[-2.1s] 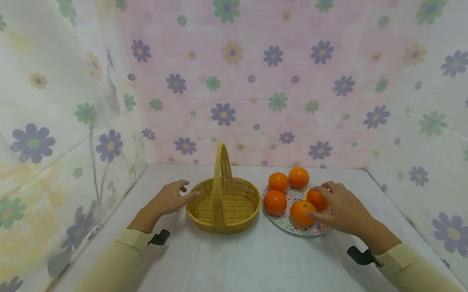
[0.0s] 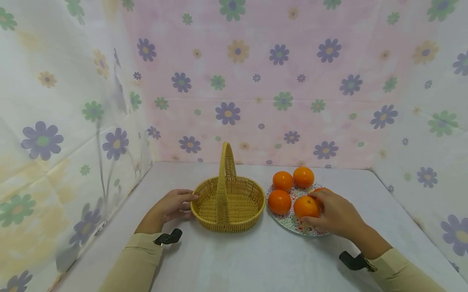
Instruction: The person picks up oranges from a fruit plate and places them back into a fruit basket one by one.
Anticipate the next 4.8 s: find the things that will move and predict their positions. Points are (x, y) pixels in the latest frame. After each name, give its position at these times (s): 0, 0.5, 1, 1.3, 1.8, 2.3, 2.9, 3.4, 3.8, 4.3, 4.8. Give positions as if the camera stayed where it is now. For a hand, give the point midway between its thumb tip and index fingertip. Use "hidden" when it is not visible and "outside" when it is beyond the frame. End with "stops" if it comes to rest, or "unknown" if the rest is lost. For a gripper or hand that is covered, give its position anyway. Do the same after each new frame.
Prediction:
orange: (306, 208) (300, 202) (295, 198) (289, 195) (274, 192) (261, 189) (245, 186) (238, 186) (233, 189) (231, 191) (232, 195)
right hand: (299, 209) (292, 203) (288, 198) (282, 196) (267, 193) (253, 189) (238, 186) (228, 186) (224, 190) (222, 194) (227, 195)

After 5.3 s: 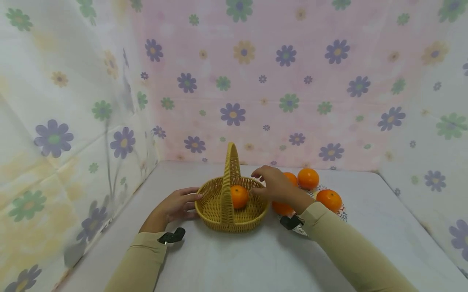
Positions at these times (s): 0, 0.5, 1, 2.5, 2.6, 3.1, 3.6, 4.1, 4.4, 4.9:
orange: (329, 201) (329, 201) (329, 201) (328, 201) (329, 200) (328, 200) (325, 195) (320, 191) (314, 188) (301, 185)
right hand: (246, 185) (277, 181) (300, 185) (318, 198) (318, 198) (318, 197) (315, 193) (310, 188) (304, 186) (291, 183)

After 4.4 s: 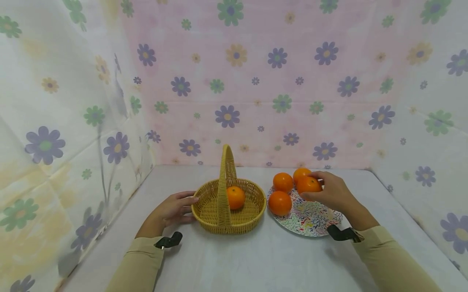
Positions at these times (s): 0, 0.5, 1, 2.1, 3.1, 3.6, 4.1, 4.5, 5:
orange: (309, 187) (296, 184) (278, 183) (254, 190) (249, 198) (248, 200) stops
right hand: (299, 185) (286, 182) (268, 181) (244, 188) (240, 196) (239, 199) (241, 195) (269, 175) (278, 183)

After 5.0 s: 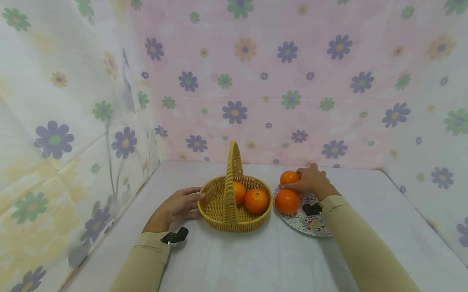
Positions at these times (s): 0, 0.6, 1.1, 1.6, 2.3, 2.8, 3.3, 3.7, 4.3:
orange: (312, 173) (312, 168) (275, 173) (240, 196) (234, 207) stops
orange: (290, 180) (290, 180) (290, 180) (290, 180) (290, 180) (291, 178) (280, 164) (227, 185) (212, 202)
right hand: (285, 181) (294, 170) (266, 174) (227, 198) (225, 210) (275, 172) (271, 164) (223, 184) (209, 197)

